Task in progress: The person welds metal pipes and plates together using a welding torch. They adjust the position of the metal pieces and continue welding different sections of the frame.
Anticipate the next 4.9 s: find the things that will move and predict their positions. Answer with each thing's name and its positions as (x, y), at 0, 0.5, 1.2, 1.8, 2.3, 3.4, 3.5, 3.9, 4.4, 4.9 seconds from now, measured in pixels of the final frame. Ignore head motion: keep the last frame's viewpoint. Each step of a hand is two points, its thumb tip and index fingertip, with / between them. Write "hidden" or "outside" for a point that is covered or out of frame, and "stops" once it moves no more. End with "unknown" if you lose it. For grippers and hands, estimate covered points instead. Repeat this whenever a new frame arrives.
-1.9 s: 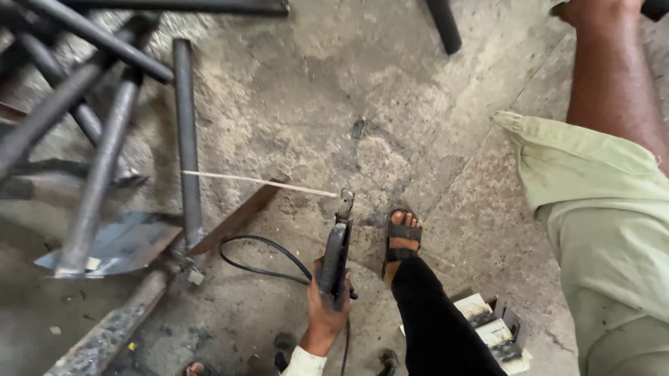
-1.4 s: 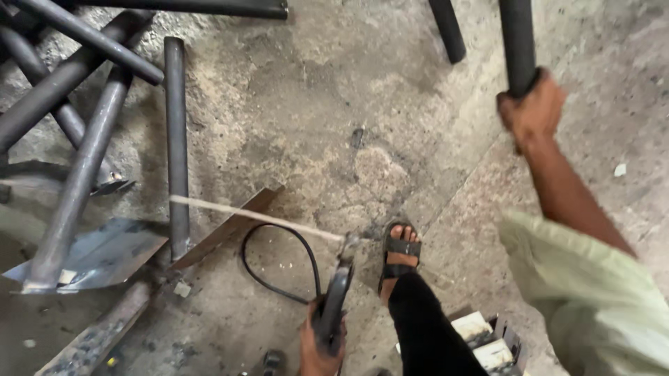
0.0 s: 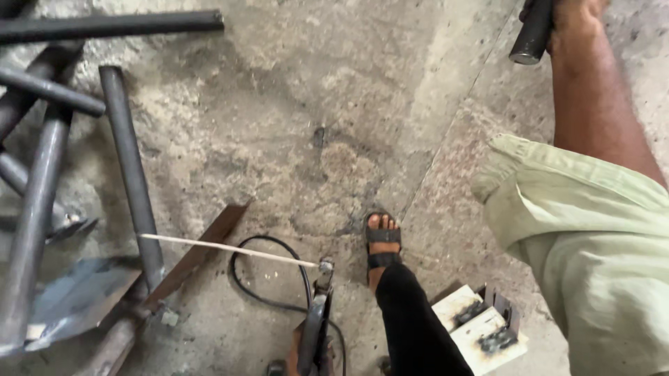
welding electrode holder with rod and cable: (316, 316) (326, 321) outside outside outside (175, 350) (182, 351) (187, 334) outside outside
hoe with steel pipe handle and rusty blade: (539, 16) (597, 154) (240, 200) outside outside outside outside outside outside outside
left hand: (327, 331)/(308, 316) (325, 337)/(302, 323) outside outside outside outside outside outside outside outside
right hand: outside (562, 121)/(573, 120) (437, 270)/(453, 246) outside outside outside/(179, 341) outside/(180, 337) (167, 373)/(184, 321) outside outside

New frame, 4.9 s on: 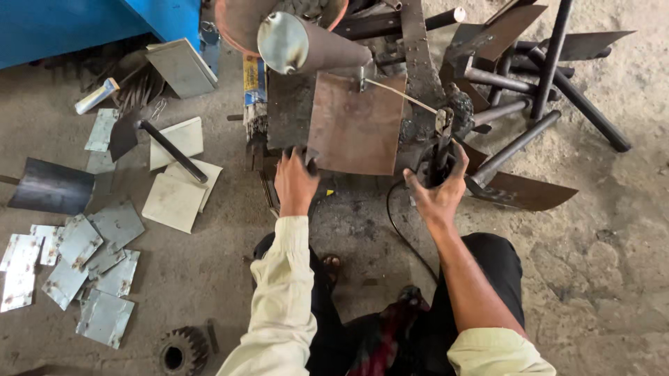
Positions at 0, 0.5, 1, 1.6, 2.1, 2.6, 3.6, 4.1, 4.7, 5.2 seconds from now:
welding electrode holder with rod and cable: (440, 151) (443, 150) (433, 154) (425, 157) (417, 160) (421, 158) stops
hoe with steel pipe handle and rusty blade: (345, 61) (322, 55) (330, 56) (332, 54) (332, 55) (332, 56) (333, 61) stops
right hand: (407, 171)/(453, 141) (411, 175)/(455, 143) (405, 175)/(446, 143) (400, 179)/(439, 145) (397, 183)/(435, 149) (399, 181)/(436, 146) stops

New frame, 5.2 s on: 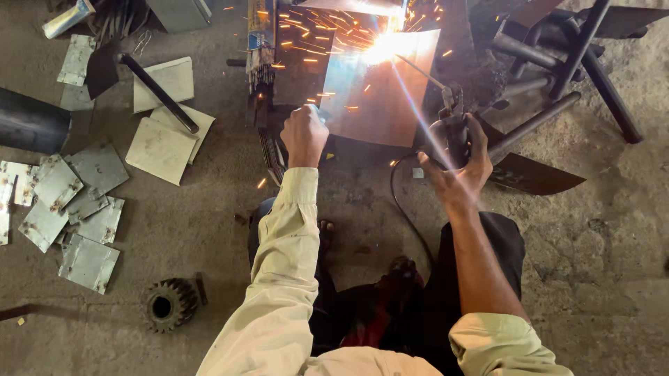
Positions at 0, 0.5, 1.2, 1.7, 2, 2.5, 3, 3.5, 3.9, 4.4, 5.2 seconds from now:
welding electrode holder with rod and cable: (452, 127) (433, 134) (438, 129) (374, 93) (366, 82) (364, 94) (331, 104) (333, 101) (335, 102) (336, 104) (346, 90)
hoe with steel pipe handle and rusty blade: (361, 10) (366, 9) outside outside outside outside outside outside outside outside outside
left hand: (317, 119)/(315, 118) (320, 117)/(315, 116) (356, 117)/(341, 112) (359, 113)/(341, 97) (356, 112)/(339, 98) (352, 110)/(339, 99) (357, 104)/(342, 101) (356, 110)/(345, 100) (347, 110)/(345, 97) (344, 109)/(341, 94) (351, 115)/(344, 101)
right hand: (422, 153)/(468, 116) (417, 158)/(455, 126) (408, 152)/(454, 122) (369, 127)/(382, 83) (366, 119)/(375, 76) (360, 117)/(365, 83) (348, 132)/(340, 98) (349, 136)/(342, 100) (349, 138)/(341, 102) (349, 141)/(343, 102) (351, 133)/(355, 91)

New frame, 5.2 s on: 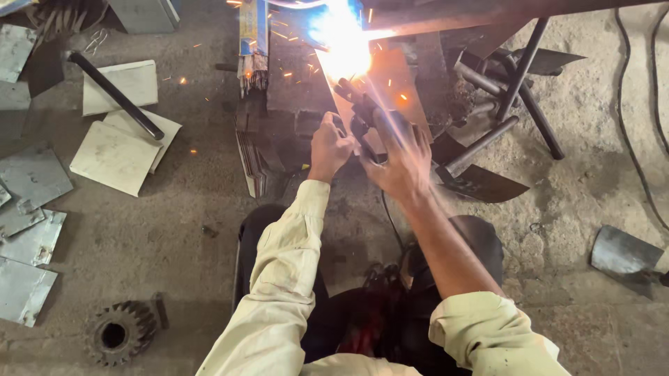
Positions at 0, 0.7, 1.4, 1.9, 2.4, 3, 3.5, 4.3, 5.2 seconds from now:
welding electrode holder with rod and cable: (364, 111) (357, 111) (354, 118) (354, 117) (358, 114) (361, 113) (458, 122) (603, 119) (450, 157)
hoe with steel pipe handle and rusty blade: (408, 21) (404, 21) (401, 21) (399, 21) (400, 21) (402, 24) (412, 22) (398, 16) (357, 107)
left hand: (347, 136)/(340, 123) (348, 136)/(340, 120) (350, 131)/(331, 113) (344, 131)/(339, 118) (344, 136)/(339, 121) (348, 136)/(338, 121) (361, 140)/(336, 117) outside (333, 156)/(312, 144)
right hand: (362, 151)/(376, 112) (357, 151)/(370, 114) (359, 152)/(365, 117) (357, 150)/(366, 115) (360, 151)/(371, 113) (359, 151)/(375, 111) (434, 149)/(477, 119) (554, 124)/(614, 128) (422, 180)/(465, 146)

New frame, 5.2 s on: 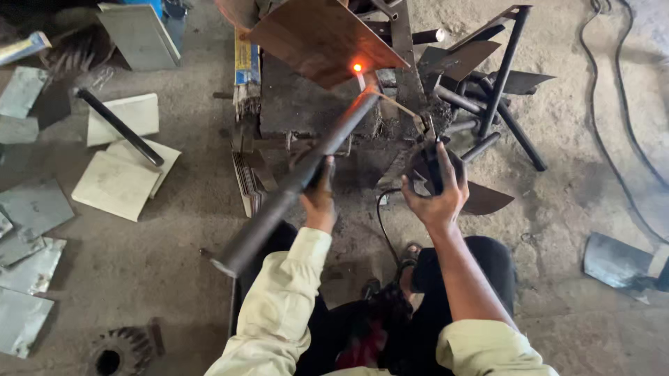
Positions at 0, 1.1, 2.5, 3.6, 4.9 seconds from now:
welding electrode holder with rod and cable: (431, 155) (421, 140) (424, 132) (412, 137) (416, 136)
left hand: (329, 160)/(310, 151) (327, 170)/(310, 161) (326, 170)/(314, 164) stops
right hand: (408, 176)/(442, 143) (401, 163)/(431, 126) (403, 152)/(435, 121) (393, 161)/(415, 125) (397, 156)/(425, 125)

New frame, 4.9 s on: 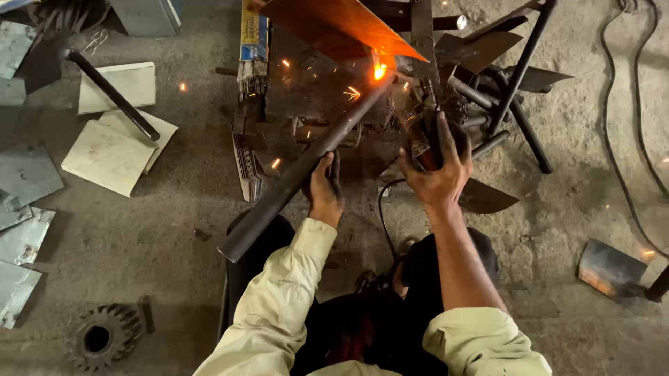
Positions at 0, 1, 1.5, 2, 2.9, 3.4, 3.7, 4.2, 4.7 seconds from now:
welding electrode holder with rod and cable: (431, 125) (419, 127) (436, 121) (428, 117) (386, 129) stops
right hand: (408, 146)/(443, 114) (399, 152)/(410, 118) (413, 146)/(448, 112) (407, 141)/(439, 103) (380, 158)/(390, 122) (381, 158)/(394, 122) (381, 159)/(391, 123) (381, 155)/(397, 117) (381, 156)/(396, 123)

